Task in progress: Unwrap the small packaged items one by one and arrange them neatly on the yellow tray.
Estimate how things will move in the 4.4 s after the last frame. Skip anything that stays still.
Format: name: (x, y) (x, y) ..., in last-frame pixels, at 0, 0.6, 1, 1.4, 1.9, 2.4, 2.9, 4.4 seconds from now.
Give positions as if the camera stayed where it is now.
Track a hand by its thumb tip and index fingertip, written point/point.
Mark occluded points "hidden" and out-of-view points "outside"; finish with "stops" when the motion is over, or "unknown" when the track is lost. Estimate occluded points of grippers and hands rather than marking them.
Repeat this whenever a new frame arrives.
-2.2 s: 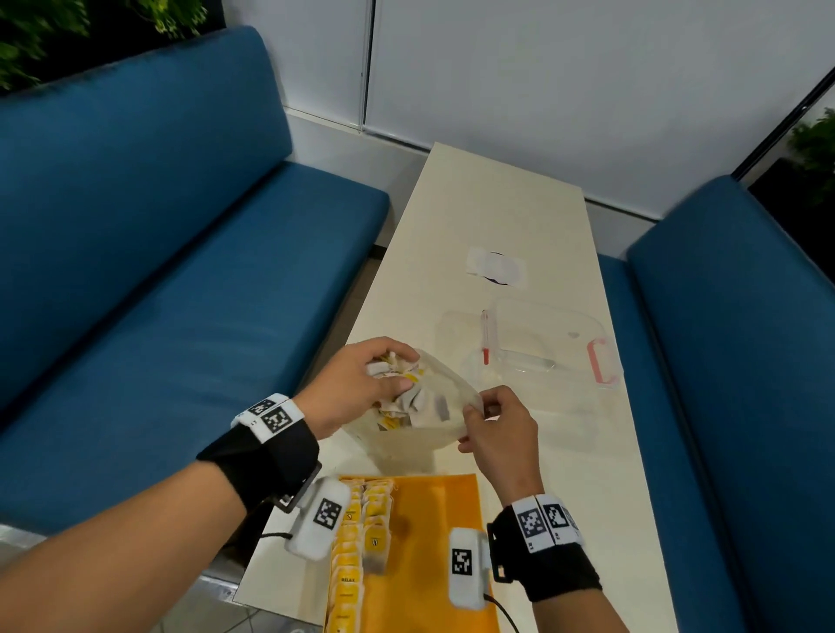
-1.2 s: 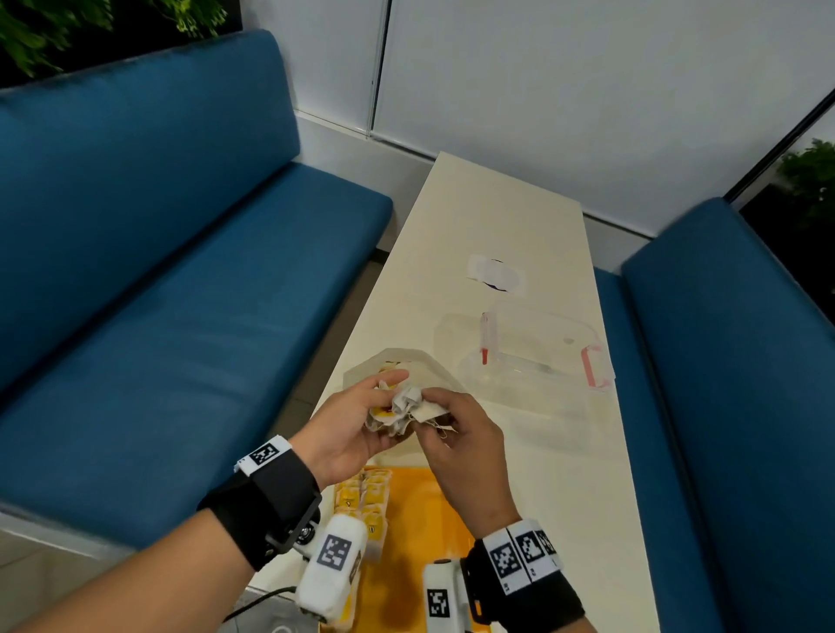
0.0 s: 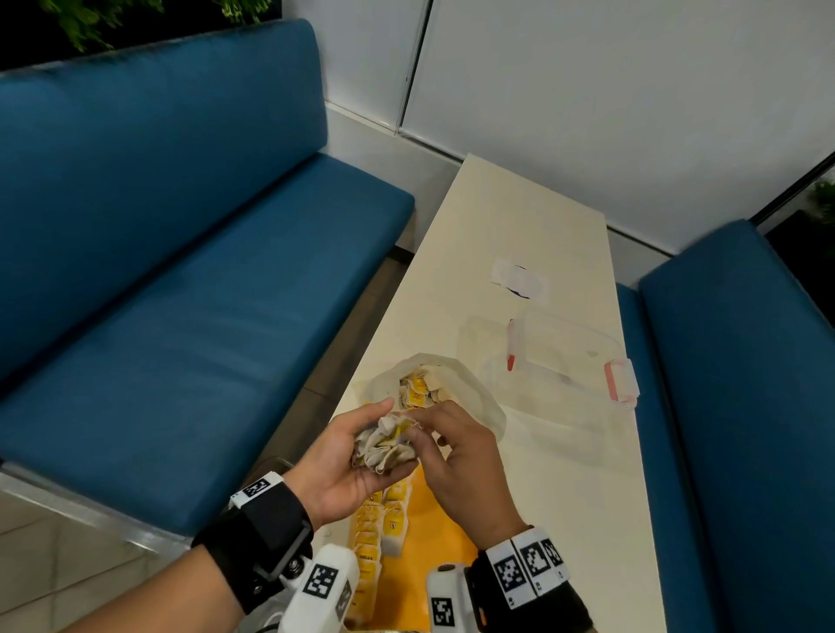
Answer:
bunch of white and yellow tea bags: (385, 444) (379, 456) (380, 461) (366, 453) (338, 475) (352, 497) (357, 503) (349, 506)
tea bag with yellow tag: hidden (432, 427) (422, 450) (422, 436) (417, 523) (395, 555) (393, 551) (393, 537)
tea bag with yellow tag: hidden hidden (414, 430) (394, 417) (366, 437) (381, 465) (387, 474) (406, 557)
left hand: (396, 404)/(418, 420) (397, 433)/(406, 415) (411, 438)/(414, 434) (389, 423)/(393, 420) (364, 444)/(363, 441) (377, 470)/(378, 467) (381, 477)/(380, 472) (380, 487)/(380, 482)
right hand: (410, 428)/(401, 416) (441, 415)/(428, 400) (424, 434)/(426, 408) (430, 436)/(437, 433) (426, 514)/(432, 510) (398, 548)/(405, 542) (402, 537)/(401, 532) (409, 555)/(417, 549)

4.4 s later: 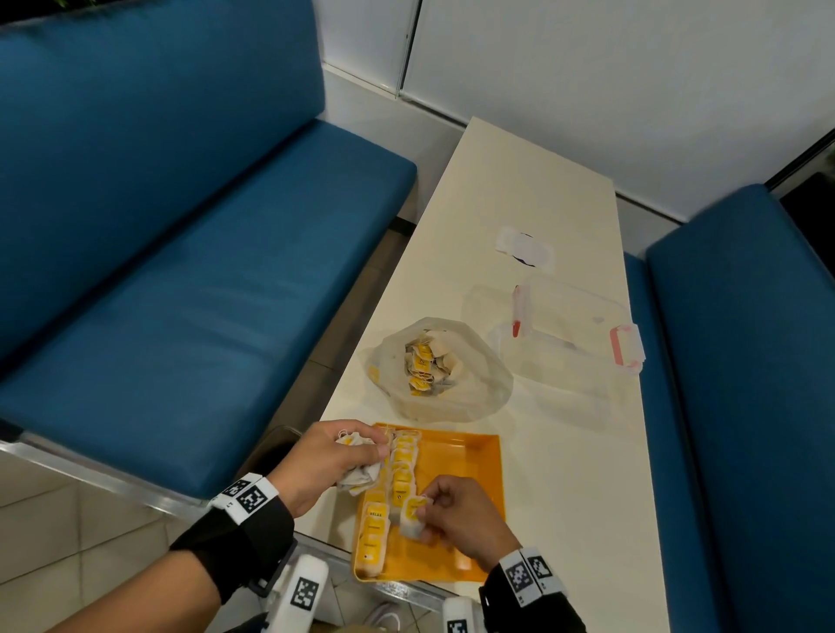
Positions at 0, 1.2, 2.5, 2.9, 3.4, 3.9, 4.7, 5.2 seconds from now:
bunch of white and yellow tea bags: (357, 466) (362, 468) (379, 476) (369, 474) (378, 471) (366, 470) (352, 489) (351, 490)
tea bag with yellow tag: hidden hidden (418, 448) (416, 455) (415, 455) (413, 460) (399, 538) (397, 532)
left hand: (388, 448)/(387, 444) (393, 455)/(392, 445) (409, 481)/(418, 437) (402, 469)/(408, 442) (415, 469)/(420, 449) (400, 460)/(401, 448) (387, 484)/(388, 473) (385, 486)/(387, 473)
right hand: (417, 512)/(424, 507) (399, 514)/(411, 502) (434, 448)/(434, 437) (432, 454)/(433, 449) (418, 450)/(417, 445) (423, 456)/(425, 455) (402, 534)/(409, 529) (406, 525)/(413, 518)

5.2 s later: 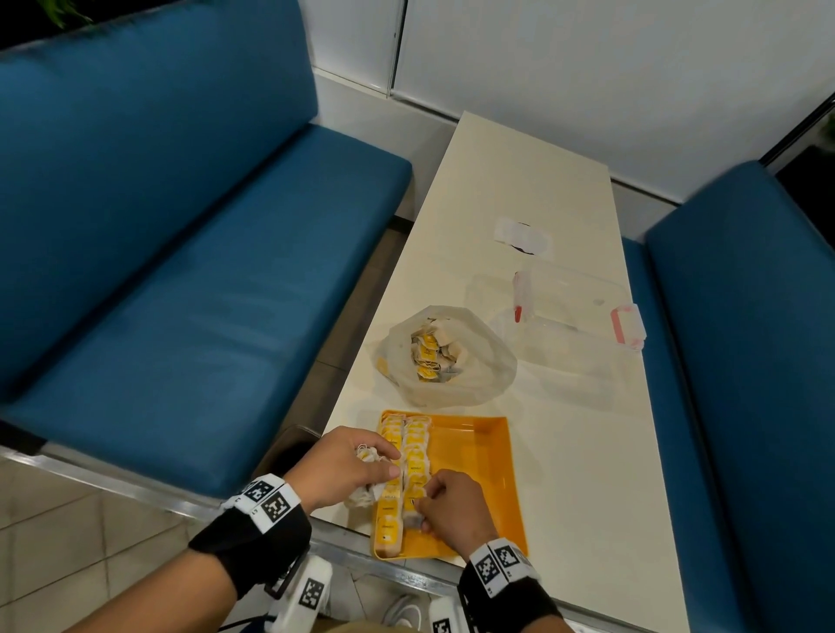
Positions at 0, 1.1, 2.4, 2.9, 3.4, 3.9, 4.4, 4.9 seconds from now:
bunch of white and yellow tea bags: (367, 474) (386, 470) (394, 453) (387, 447) (363, 451) (371, 467) stops
tea bag with yellow tag: hidden (411, 444) (431, 430) (431, 425) (438, 461) (426, 519) (414, 529) (412, 532)
left hand: (400, 469)/(400, 457) (406, 447)/(421, 423) (432, 432)/(434, 427) (420, 428)/(417, 428) (390, 431)/(393, 426) (397, 466)/(400, 443) stops
right hand: (422, 507)/(428, 500) (408, 442)/(413, 434) (427, 426)/(431, 421) (435, 422)/(437, 422) (444, 461)/(448, 461) (427, 519)/(432, 510) (419, 518)/(427, 508) (408, 538)/(418, 524)

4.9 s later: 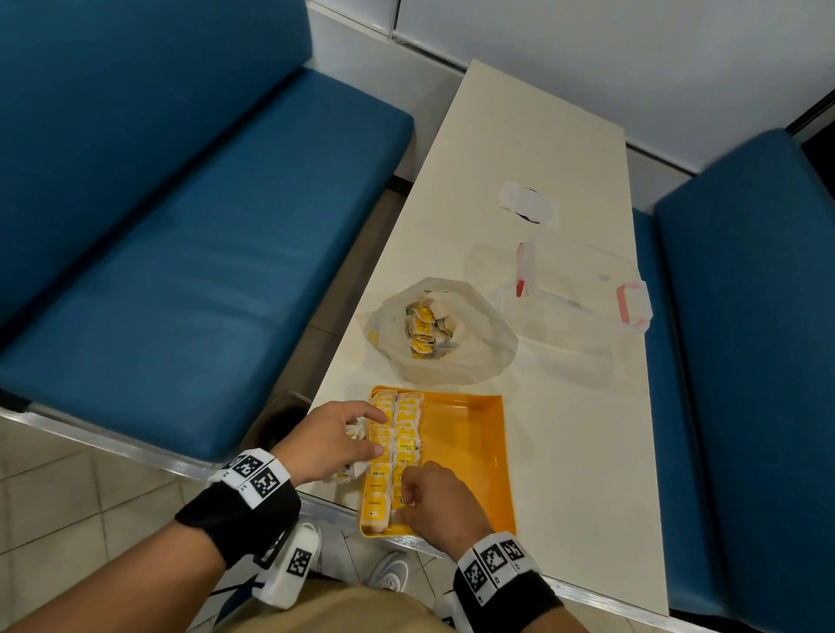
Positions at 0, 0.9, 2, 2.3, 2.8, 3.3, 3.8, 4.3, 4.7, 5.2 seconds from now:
bunch of white and yellow tea bags: (355, 445) (350, 440) (363, 433) (365, 433) (368, 437) (370, 432) (375, 423) (376, 414) (378, 412) (379, 420)
small white paper wrapper: hidden hidden (396, 409) (394, 410) (402, 420) (410, 420) (402, 402) (379, 391) (377, 378) (421, 374)
left hand: (385, 450)/(390, 421) (383, 427)/(386, 412) (376, 387)/(400, 396) (382, 385)/(404, 399) (386, 386)/(408, 408) (389, 395)/(402, 399) (390, 385)/(408, 395) stops
right hand: (395, 515)/(406, 501) (413, 463)/(412, 463) (417, 406)/(420, 407) (418, 407)/(422, 384) (397, 427)/(403, 420) (406, 411)/(410, 412) (398, 389)/(392, 388) (371, 383)/(364, 383) (372, 369)/(364, 369) (421, 364)/(422, 369)

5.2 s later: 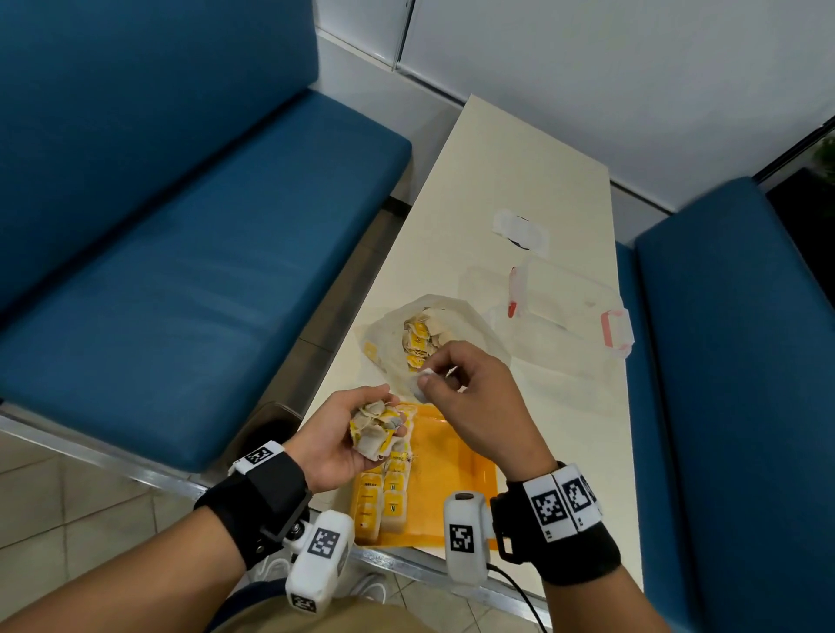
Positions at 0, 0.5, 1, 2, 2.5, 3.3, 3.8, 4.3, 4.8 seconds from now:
bunch of white and yellow tea bags: (377, 429) (375, 416) (376, 401) (367, 416) (385, 418) (354, 434) (355, 447) stops
tea bag with yellow tag: hidden hidden hidden (429, 395) (428, 399) (412, 487) (395, 521) (393, 516) (389, 524)
left hand: (392, 391)/(400, 404) (388, 370)/(400, 386) (381, 367)/(389, 387) (394, 389)/(391, 391) (417, 410)/(420, 398) (383, 432)/(388, 422) (380, 446)/(384, 429) stops
right hand: (423, 375)/(424, 379) (395, 407)/(381, 401) (373, 416)/(374, 413) (440, 393)/(443, 390) (439, 396)/(438, 390) (417, 473)/(424, 471) (408, 509)/(399, 509) (410, 513)/(407, 505) (395, 529)/(398, 518)

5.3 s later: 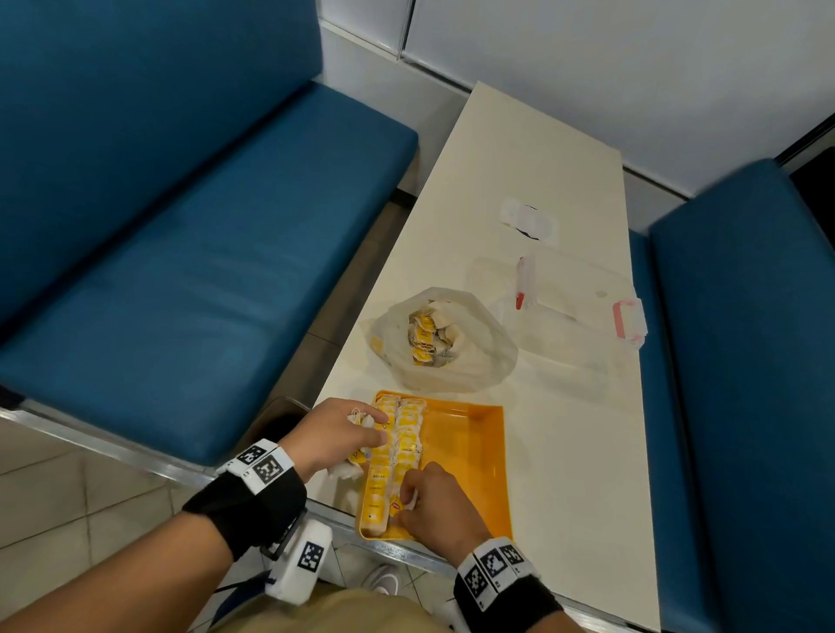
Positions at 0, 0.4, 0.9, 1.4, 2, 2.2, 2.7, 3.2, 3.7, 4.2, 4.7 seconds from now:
bunch of white and yellow tea bags: (359, 440) (367, 432) (370, 428) (377, 427) (370, 420) (358, 422) (366, 445) stops
tea bag with yellow tag: hidden hidden (380, 435) (408, 406) (432, 385) (440, 420) (412, 502) (400, 518) stops
left hand: (387, 436)/(391, 422) (390, 385)/(394, 409) (390, 380)/(403, 401) (403, 382)/(413, 399) (394, 385)/(399, 398) (386, 385)/(387, 397) (401, 415)/(397, 425) (403, 424)/(396, 433) (401, 420)/(398, 431) (400, 419)/(398, 430) (378, 384)/(395, 431)
right hand: (396, 513)/(402, 499) (382, 449)/(386, 434) (388, 421)/(385, 420) (432, 399)/(419, 391) (433, 385)/(434, 382) (445, 409)/(446, 411) (412, 491)/(414, 489) (409, 511)/(396, 509) (405, 504)/(405, 496) (399, 526)/(415, 508) (403, 521)/(409, 509)

